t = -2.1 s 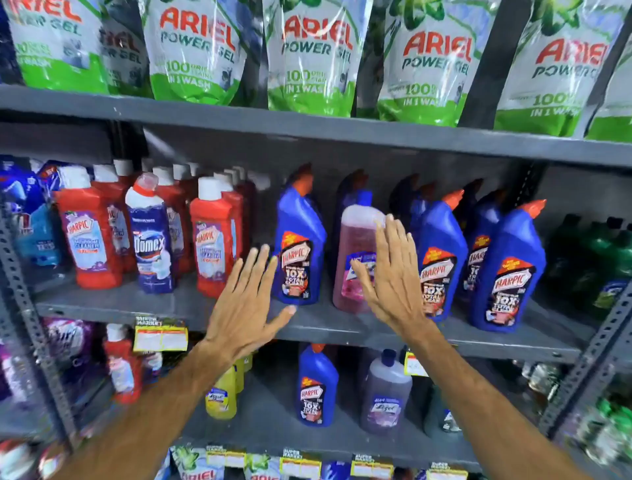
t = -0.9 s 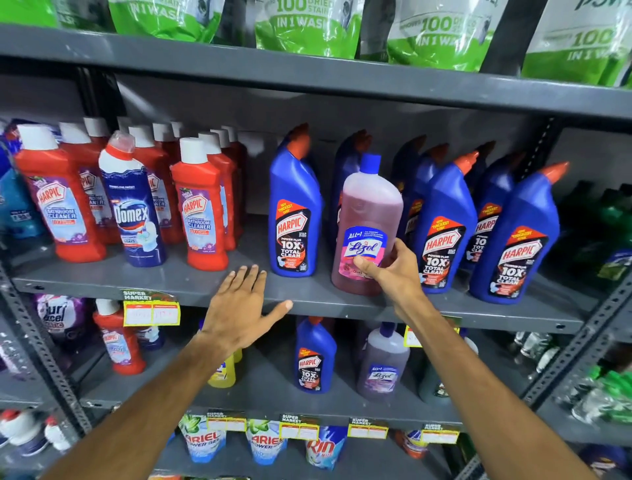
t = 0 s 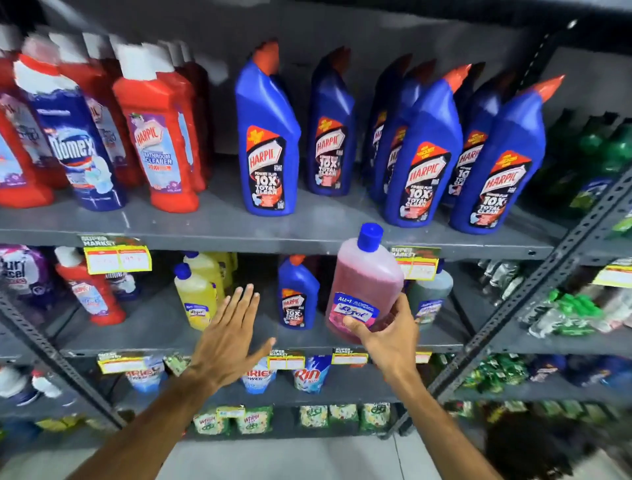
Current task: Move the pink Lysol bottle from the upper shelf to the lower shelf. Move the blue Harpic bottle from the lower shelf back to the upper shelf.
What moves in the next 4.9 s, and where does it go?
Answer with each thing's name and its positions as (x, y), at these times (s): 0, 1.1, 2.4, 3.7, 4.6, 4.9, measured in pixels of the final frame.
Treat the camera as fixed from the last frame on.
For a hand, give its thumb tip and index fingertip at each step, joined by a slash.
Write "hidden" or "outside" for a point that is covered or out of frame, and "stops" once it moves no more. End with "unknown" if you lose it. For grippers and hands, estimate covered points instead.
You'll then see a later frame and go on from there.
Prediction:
pink Lizol bottle: (363, 286) (333, 292) (330, 296) stops
blue Harpic bottle: (297, 293) (297, 293) (291, 303) (337, 154) (337, 159) (337, 160)
left hand: (272, 338)/(252, 296) (281, 348)/(259, 315) (276, 358)/(253, 323) (267, 232)/(227, 193) (266, 235)/(231, 197) (266, 234)/(232, 197)
right hand: (343, 321)/(375, 297) (317, 313)/(343, 312) (287, 303)/(302, 289) (327, 124)/(340, 92) (327, 218)/(339, 186) (327, 216)/(338, 186)

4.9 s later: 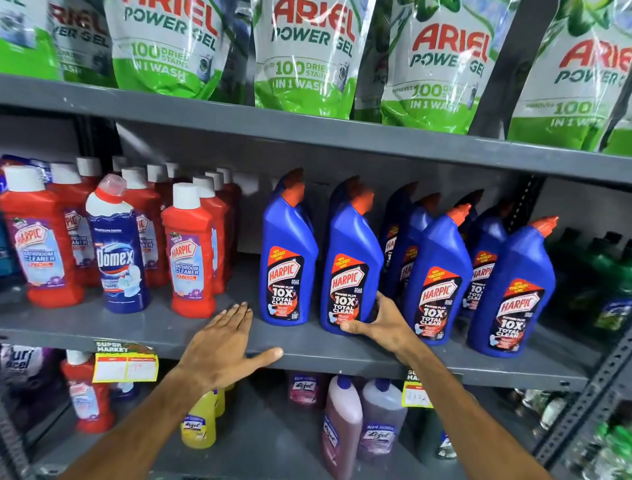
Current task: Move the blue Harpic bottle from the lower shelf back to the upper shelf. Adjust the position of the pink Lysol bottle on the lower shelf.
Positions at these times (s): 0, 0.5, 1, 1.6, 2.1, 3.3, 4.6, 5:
pink Lizol bottle: (342, 427) (342, 427) (342, 427) (342, 427) (341, 418) (306, 403) stops
left hand: (278, 350)/(248, 303) (280, 350)/(249, 304) (280, 348)/(247, 305) outside/(256, 424) outside/(253, 438) outside/(256, 437) outside/(50, 432) (9, 362)/outside
right hand: (340, 331)/(352, 298) (340, 329)/(351, 295) (339, 329)/(367, 286) (355, 434)/(368, 415) (325, 453)/(352, 436) (304, 438)/(316, 417) (93, 441)/(106, 430) (85, 292)/(119, 264)

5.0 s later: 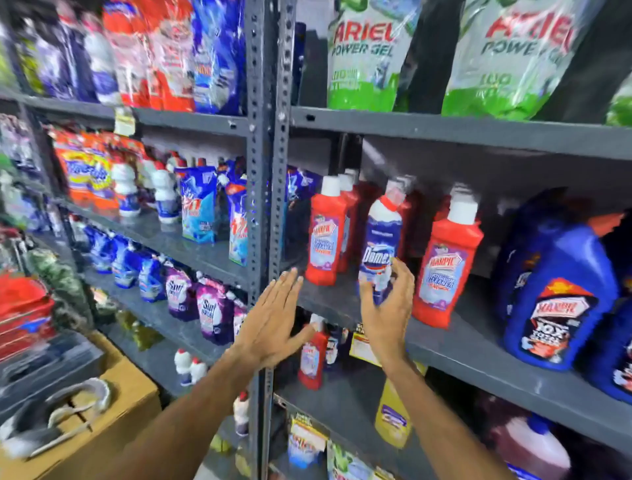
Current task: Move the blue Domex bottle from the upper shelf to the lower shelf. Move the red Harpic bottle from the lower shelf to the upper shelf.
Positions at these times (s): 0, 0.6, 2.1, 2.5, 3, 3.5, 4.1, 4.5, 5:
blue Domex bottle: (380, 245) (381, 249) (348, 379) (352, 369) (352, 366) (349, 371) stops
red Harpic bottle: (313, 356) (313, 356) (313, 356) (313, 356) (313, 356) (313, 356) (312, 356) (318, 374) (336, 313)
left hand: (315, 323)/(296, 278) (324, 315)/(305, 281) (317, 404)/(293, 374) (320, 403)/(293, 378) (321, 405)/(294, 377) (318, 402)/(294, 377) (318, 409)/(294, 382) (302, 422)/(283, 377) (308, 342)/(286, 293)
right hand: (365, 282)/(390, 264) (368, 266)/(390, 256) (340, 397)/(356, 386) (344, 387)/(361, 383) (343, 386)/(362, 377) (312, 395)/(328, 378) (305, 362)/(322, 351) (309, 382)/(324, 366) (324, 321)/(342, 304)

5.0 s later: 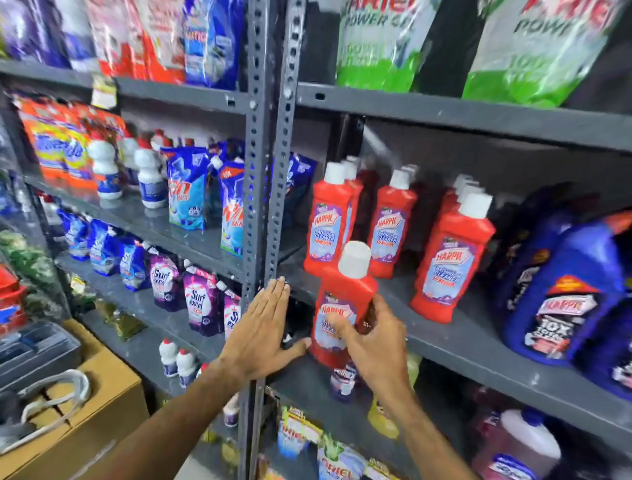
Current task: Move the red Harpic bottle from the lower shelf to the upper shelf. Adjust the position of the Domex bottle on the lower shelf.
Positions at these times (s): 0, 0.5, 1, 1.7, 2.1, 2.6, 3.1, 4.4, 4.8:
blue Domex bottle: (344, 381) (344, 381) (344, 381) (344, 381) (344, 381) (344, 381) (344, 381) (318, 348) (312, 343)
red Harpic bottle: (342, 309) (373, 245) (370, 243) (371, 243) (370, 243) (370, 242) (382, 249) stops
left hand: (309, 337)/(285, 285) (330, 307)/(300, 263) (329, 309)/(300, 269) (328, 310)/(301, 270) (329, 310)/(301, 271) (328, 308)/(299, 270) (317, 377)/(296, 330) (313, 404)/(289, 369) (312, 404)/(289, 369)
right hand: (329, 317)/(347, 299) (364, 244)/(383, 231) (363, 238)/(384, 223) (362, 291)/(375, 272) (362, 290)/(376, 270) (362, 289)/(382, 268) (348, 358)/(344, 355) (308, 381)/(319, 369) (302, 373)/(315, 360)

